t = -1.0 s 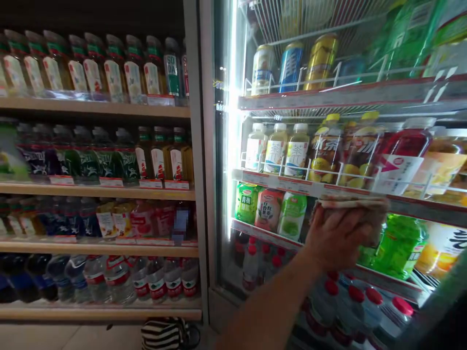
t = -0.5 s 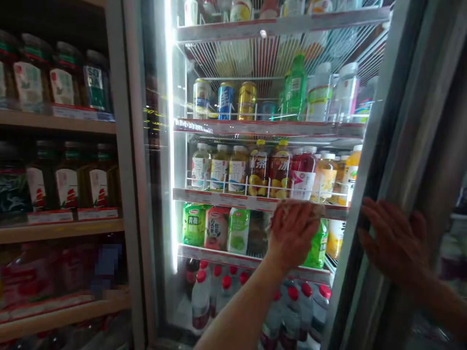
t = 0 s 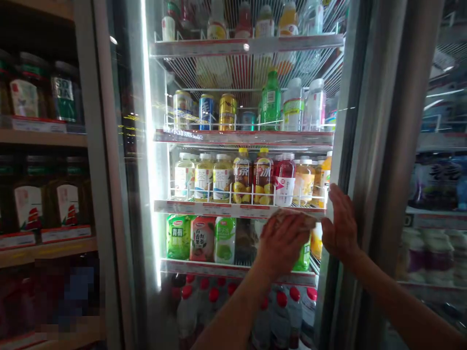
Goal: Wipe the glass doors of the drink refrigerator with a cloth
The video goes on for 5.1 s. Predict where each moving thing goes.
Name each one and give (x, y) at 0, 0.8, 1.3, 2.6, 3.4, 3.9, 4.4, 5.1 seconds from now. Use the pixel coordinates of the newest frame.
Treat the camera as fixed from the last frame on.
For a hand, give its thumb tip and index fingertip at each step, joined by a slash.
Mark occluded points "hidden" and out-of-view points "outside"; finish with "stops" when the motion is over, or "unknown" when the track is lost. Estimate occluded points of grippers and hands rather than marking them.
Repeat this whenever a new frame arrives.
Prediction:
beige cleaning cloth: (289, 226) (267, 246) (265, 244) (174, 258) (160, 263) (220, 187) (280, 165) (191, 164)
left hand: (288, 236)/(296, 222) (264, 259)/(270, 242) (262, 263)/(271, 250) (194, 264)/(185, 248) (192, 267)/(181, 254) (256, 208)/(252, 188) (295, 182)/(299, 164) (216, 178)/(211, 159)
right hand: (320, 216)/(329, 193) (316, 217)/(319, 194) (314, 216)/(318, 194) (313, 216)/(316, 194) (316, 216)/(316, 196) (326, 220)/(331, 194) (320, 220)/(330, 196) (301, 195)/(307, 171)

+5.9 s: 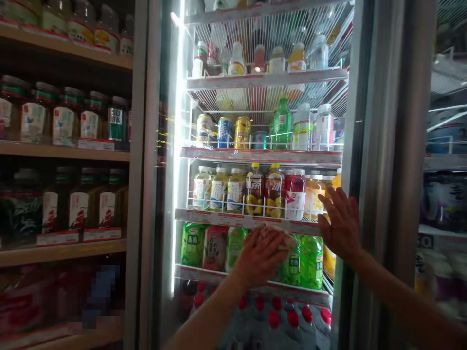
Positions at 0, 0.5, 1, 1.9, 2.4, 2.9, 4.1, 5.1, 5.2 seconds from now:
beige cleaning cloth: (271, 242) (248, 221) (287, 198) (319, 244) (305, 217) (290, 208) (166, 271) (262, 179) (254, 206)
left hand: (268, 256)/(276, 243) (268, 244)/(271, 227) (227, 227)/(217, 209) (229, 238)/(215, 215) (224, 268)/(221, 247) (221, 269)/(222, 247) (146, 263)/(140, 243) (197, 238)/(190, 218) (204, 220)/(195, 202)
right hand: (319, 215)/(318, 196) (325, 217)/(323, 196) (289, 209)/(285, 191) (314, 272)/(306, 252) (295, 241)/(291, 222) (280, 230)/(274, 211) (166, 283)/(155, 269) (248, 217)/(241, 197) (253, 226)/(242, 206)

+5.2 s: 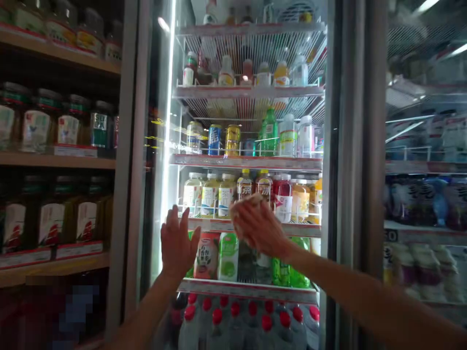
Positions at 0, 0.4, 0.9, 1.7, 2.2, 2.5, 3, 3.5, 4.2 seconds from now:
beige cleaning cloth: (247, 210) (283, 178) (271, 173) (269, 169) (292, 137) (287, 155) (285, 153) (234, 188) (188, 142)
left hand: (197, 226)/(187, 208) (206, 185)/(190, 173) (206, 188)/(190, 174) (206, 193)/(192, 177) (206, 194)/(192, 178) (206, 193)/(193, 179) (205, 195)/(193, 180) (205, 194)/(193, 180) (134, 222)/(129, 212)
right hand: (245, 229)/(235, 210) (280, 190)/(276, 171) (268, 183)/(264, 164) (260, 186)/(255, 167) (263, 166)/(265, 145) (262, 178)/(263, 159) (259, 176)/(262, 156) (239, 200)/(229, 182) (177, 168)/(171, 152)

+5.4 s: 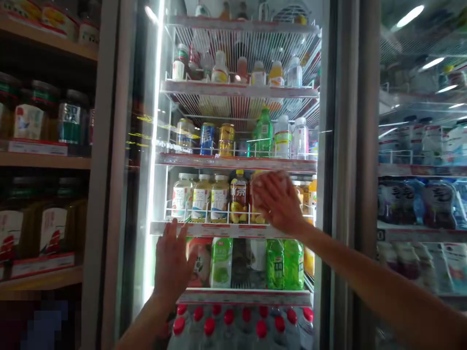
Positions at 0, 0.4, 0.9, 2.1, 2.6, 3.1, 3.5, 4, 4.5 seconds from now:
beige cleaning cloth: (269, 188) (291, 199) (278, 212) (189, 262) (161, 303) (279, 217) (316, 199) (312, 186) (262, 230)
left hand: (195, 245)/(187, 224) (201, 254)/(192, 232) (201, 266)/(195, 244) (143, 322)/(143, 293) (131, 313)/(128, 285) (188, 283)/(183, 256) (225, 256)/(221, 232) (225, 248)/(222, 227) (223, 242)/(219, 221)
right hand: (255, 220)/(249, 201) (277, 233)/(271, 212) (269, 248)/(261, 228) (191, 311)/(173, 300) (165, 309)/(148, 300) (268, 250)/(263, 231) (298, 227)/(299, 208) (293, 206)/(294, 186) (263, 233)/(253, 215)

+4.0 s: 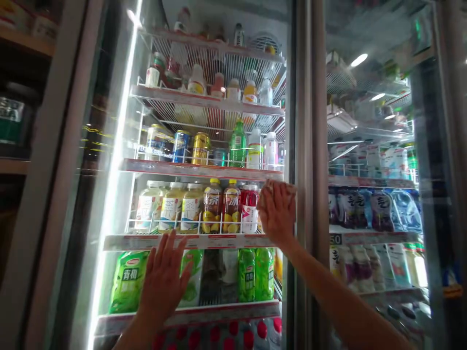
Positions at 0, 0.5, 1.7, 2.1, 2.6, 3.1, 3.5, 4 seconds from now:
beige cleaning cloth: (277, 195) (228, 239) (143, 237) (76, 303) (153, 190) (187, 201) (254, 165) (262, 185)
left hand: (189, 261)/(186, 237) (188, 254)/(185, 231) (79, 313)/(78, 285) (2, 345)/(2, 310) (64, 289)/(63, 260) (149, 229)/(144, 208) (175, 209)/(165, 190) (175, 210)/(164, 190)
right hand: (261, 214)/(261, 195) (230, 242)/(220, 224) (134, 274)/(117, 258) (62, 340)/(46, 325) (131, 229)/(119, 209) (185, 214)/(174, 195) (240, 186)/(239, 168) (245, 208)/(243, 190)

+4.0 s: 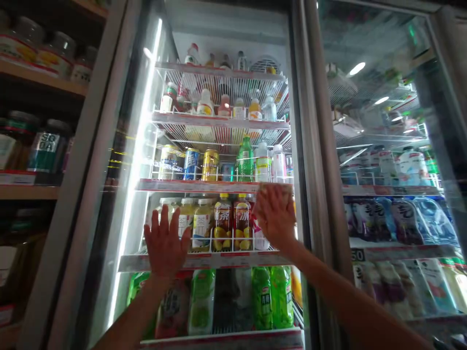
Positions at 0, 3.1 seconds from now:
beige cleaning cloth: (275, 197) (214, 324)
left hand: (190, 226)/(180, 207) (222, 341)/(212, 312)
right hand: (259, 222)/(256, 203) (274, 296)/(273, 266)

